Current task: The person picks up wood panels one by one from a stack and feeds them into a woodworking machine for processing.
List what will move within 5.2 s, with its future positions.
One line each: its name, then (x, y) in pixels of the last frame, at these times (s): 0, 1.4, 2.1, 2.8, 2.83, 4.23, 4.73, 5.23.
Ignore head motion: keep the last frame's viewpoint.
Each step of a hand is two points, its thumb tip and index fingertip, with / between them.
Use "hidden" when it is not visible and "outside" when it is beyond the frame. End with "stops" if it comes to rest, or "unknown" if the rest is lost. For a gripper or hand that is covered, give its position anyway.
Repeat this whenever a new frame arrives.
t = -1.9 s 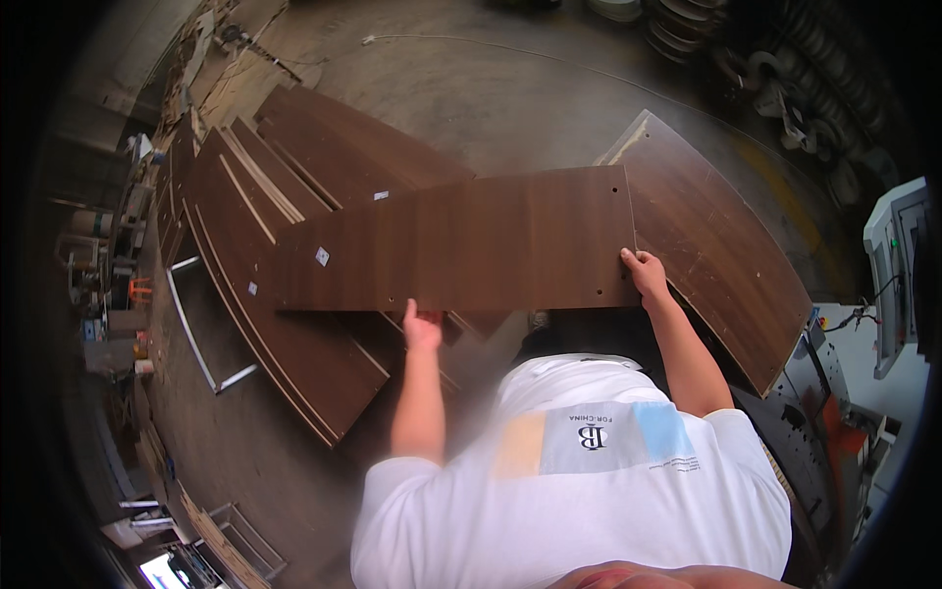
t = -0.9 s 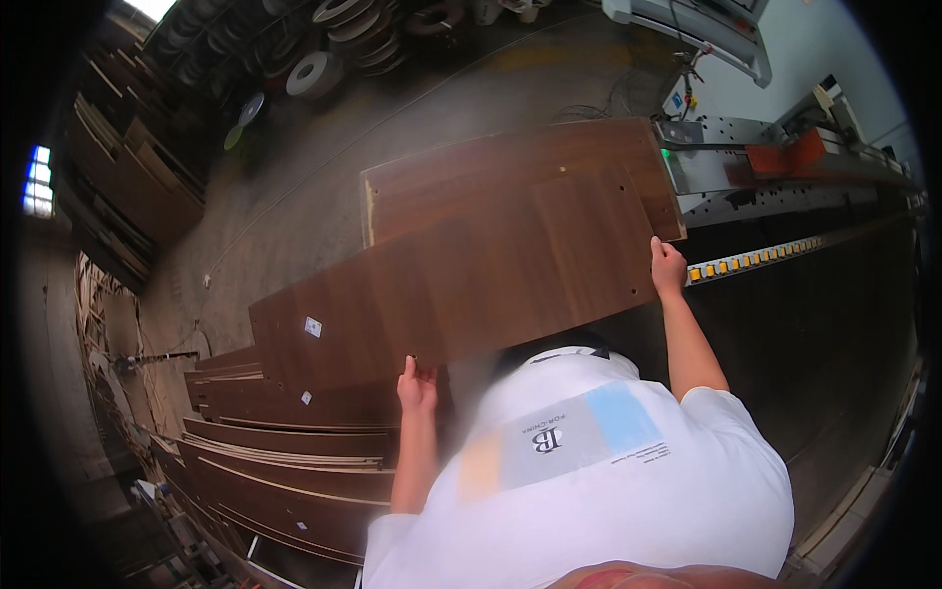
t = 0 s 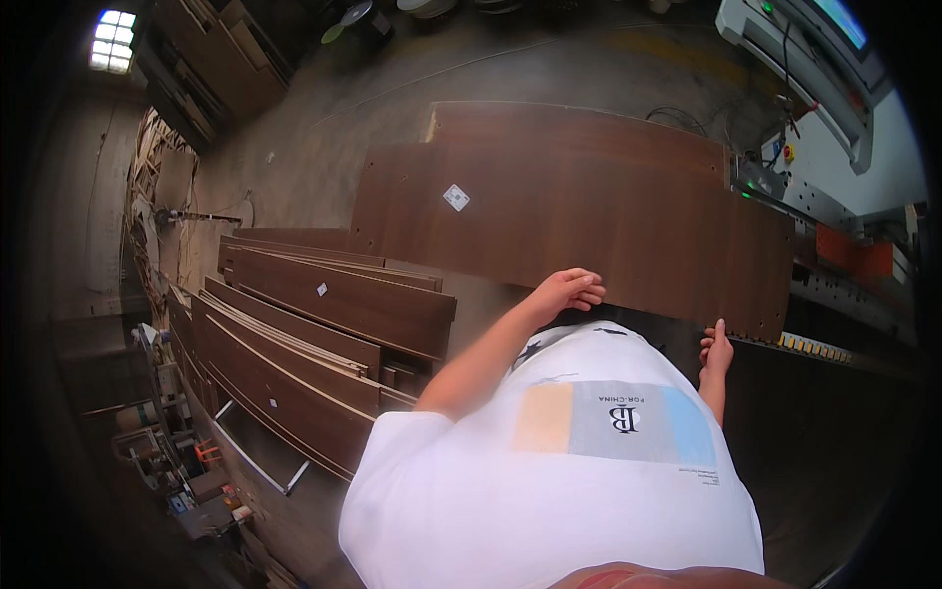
short narrow brown wood panel: (589, 228) (559, 212) (642, 227) (700, 236) (703, 237) (799, 284) (831, 293) (793, 294)
left hand: (588, 277)/(597, 281) (349, 242)/(348, 241) (389, 241)/(380, 228) (435, 248)/(424, 229) (439, 248)/(428, 229) (606, 296)/(598, 260) (549, 349)/(544, 341) (531, 387)/(528, 378)
right hand: (721, 320)/(707, 333) (720, 323)/(707, 339) (709, 306)/(696, 322) (755, 316)/(741, 331) (758, 317)/(745, 331) (745, 313)/(735, 330) (690, 314)/(684, 340) (619, 324)/(629, 340)

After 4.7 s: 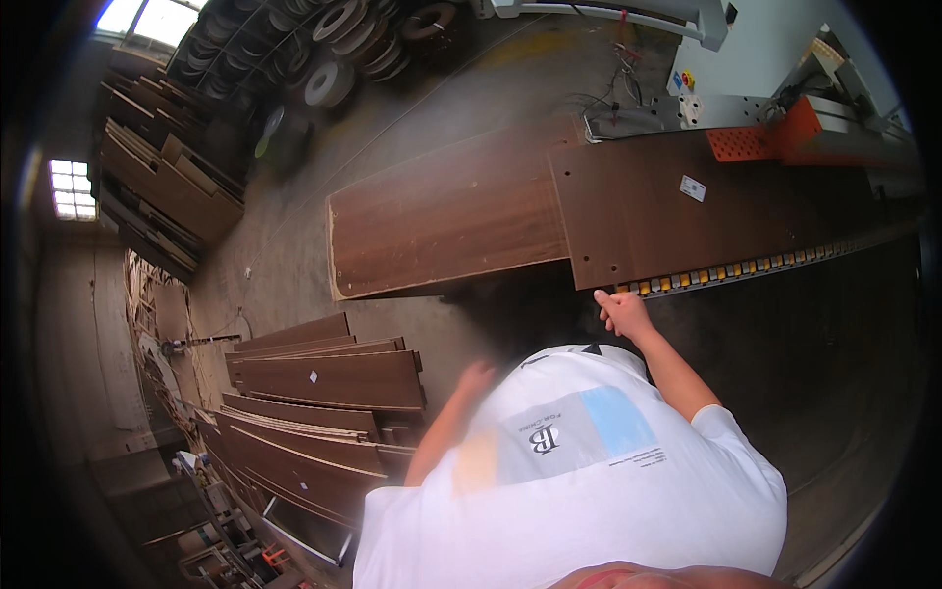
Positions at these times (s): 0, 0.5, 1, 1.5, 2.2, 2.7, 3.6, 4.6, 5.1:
short narrow brown wood panel: (743, 199) (695, 224) hidden hidden hidden hidden hidden hidden hidden
long medium-width brown wood panel: (305, 474) (305, 474) (305, 474) (305, 474) (305, 474) (325, 473) (319, 469) (309, 432) (326, 361)
left hand: (496, 370)/(493, 364) (497, 408)/(494, 401) (505, 464)/(508, 462) (493, 468)/(499, 468) (431, 506)/(433, 503) (423, 520)/(428, 516) (440, 490)/(445, 487) (404, 431)/(416, 414) (382, 382)/(394, 377)
right hand: (600, 292)/(607, 318) (533, 327)/(552, 339) (532, 373)/(535, 368) (473, 376)/(487, 368) (432, 352)/(441, 349) (484, 364)/(475, 373) (484, 394)/(484, 391) (394, 394)/(403, 393) (425, 264)/(443, 269)

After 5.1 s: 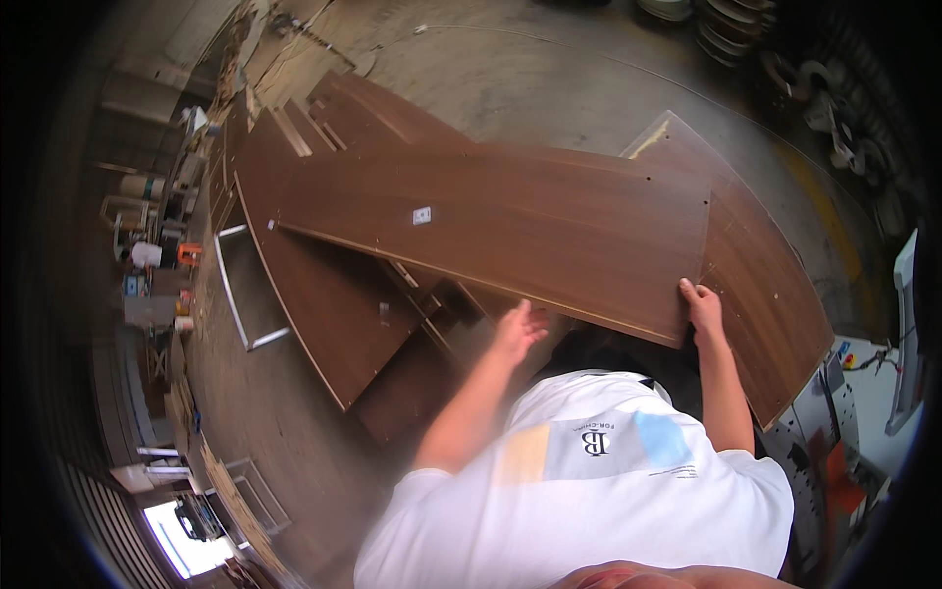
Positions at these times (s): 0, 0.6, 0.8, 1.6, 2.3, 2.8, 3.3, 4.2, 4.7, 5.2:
long medium-width brown wood panel: (493, 221) (592, 224) (613, 236) (728, 334) (745, 389) (739, 366) (748, 376) (786, 443) (801, 459) (783, 436)
left hand: (525, 300)/(536, 306) (450, 258)/(467, 261) (448, 251)/(465, 255) (556, 257)/(570, 266) (610, 338)/(609, 353) (564, 287)/(569, 301) (582, 304)/(588, 319) (646, 390)/(641, 400) (684, 447)/(683, 440) (671, 350)/(678, 306)
right hand: (684, 282)/(685, 299) (784, 329)/(779, 339) (777, 345)/(769, 357) (761, 474)/(766, 477) (714, 486)/(694, 489) (712, 477)/(693, 483) (721, 491)/(701, 497) (748, 525)/(734, 522) (747, 522)/(732, 521) (732, 494)/(716, 496)

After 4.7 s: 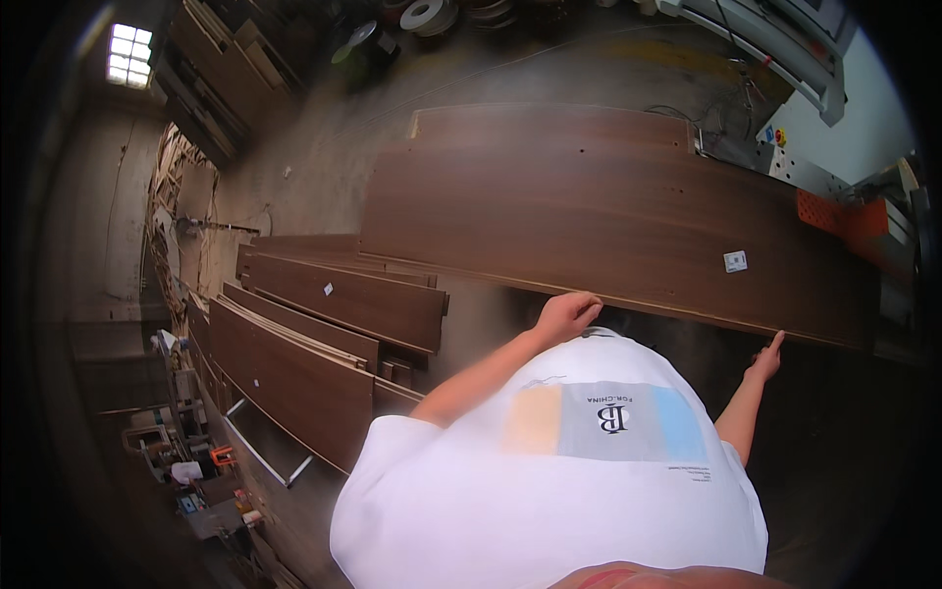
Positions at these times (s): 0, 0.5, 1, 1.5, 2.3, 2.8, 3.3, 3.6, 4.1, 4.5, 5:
long medium-width brown wood panel: (655, 228) (647, 231) (652, 227) (685, 234) (785, 266) (829, 284) (846, 291) (854, 299) (870, 306) (884, 321) hidden
left hand: (598, 310)/(597, 305) (529, 248)/(507, 214) (484, 222)/(460, 195) (506, 314)/(508, 282) (483, 327)/(483, 323) (520, 329)/(526, 330) (524, 335)/(529, 335) (522, 335)/(526, 335) (522, 332)/(525, 332) (525, 330)/(527, 329) (525, 338)/(527, 336)
right hand: (781, 329)/(766, 341) (728, 317)/(716, 330) (655, 308)/(646, 322) (583, 298)/(576, 314) (615, 288)/(603, 307) (672, 297)/(656, 314) (725, 309)/(707, 320) (753, 316)/(735, 324) (792, 321)/(778, 325) (701, 343)/(690, 352) (663, 351)/(660, 365)

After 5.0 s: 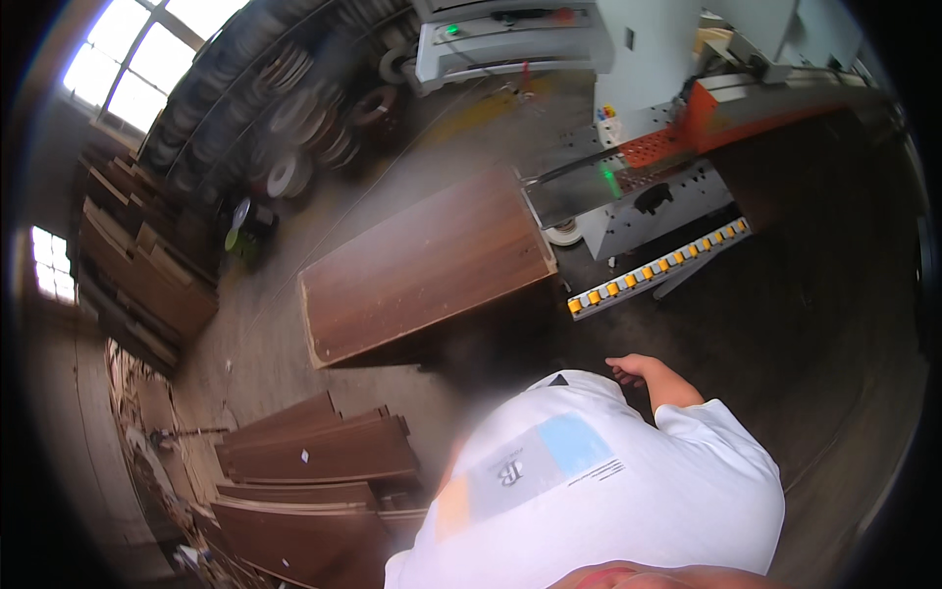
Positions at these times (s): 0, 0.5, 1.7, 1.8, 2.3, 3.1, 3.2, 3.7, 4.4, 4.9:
long wide brown wood panel: (299, 545) (299, 545) (299, 545) (299, 545) (306, 558) (310, 552) (310, 554) (310, 563) (305, 552) (302, 550)
left hand: (480, 423)/(482, 421) (486, 453)/(486, 451) (429, 527)/(432, 523) (421, 539)/(426, 533) (416, 548)/(419, 540) (444, 511)/(448, 501) (452, 502)/(459, 493) (456, 571)/(464, 575) (450, 545)/(464, 532) (442, 547)/(454, 529)
right hand: (605, 363)/(613, 375) (568, 367)/(577, 373) (512, 399)/(520, 393) (510, 406)/(519, 398) (483, 419)/(492, 414) (473, 420)/(480, 416) (471, 421)/(478, 417) (449, 438)/(456, 432) (443, 441)/(451, 435) (452, 443)/(460, 438)

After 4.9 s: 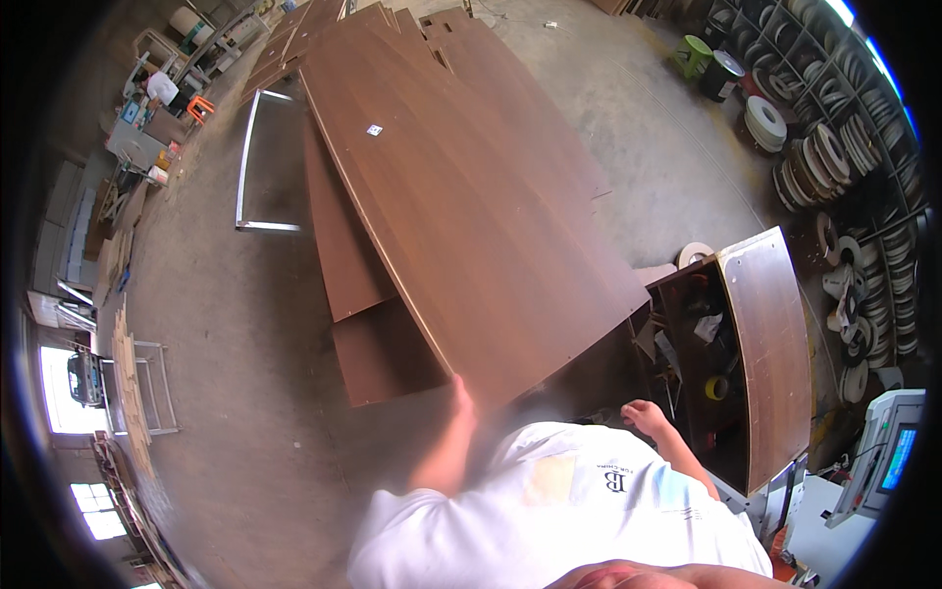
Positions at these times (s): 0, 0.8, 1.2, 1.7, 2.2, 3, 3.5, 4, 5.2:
long wide brown wood panel: (453, 191) (543, 190) (659, 239) (672, 283) (697, 313) (692, 373) (718, 416) (729, 442) (692, 400)
left hand: (455, 373)/(472, 377) (538, 368)/(560, 364) (620, 378)/(626, 394) (511, 280)/(525, 288) (492, 256)/(507, 263) (503, 271)/(505, 274) (562, 280)/(567, 297) (611, 332)/(610, 340) (621, 355)/(619, 365)
right hand: (624, 408)/(623, 411) (613, 362)/(600, 358) (722, 394)/(712, 391) (767, 472)/(752, 470) (761, 484)/(746, 495) (689, 559)/(669, 564) outside outside (559, 556)/(547, 549)

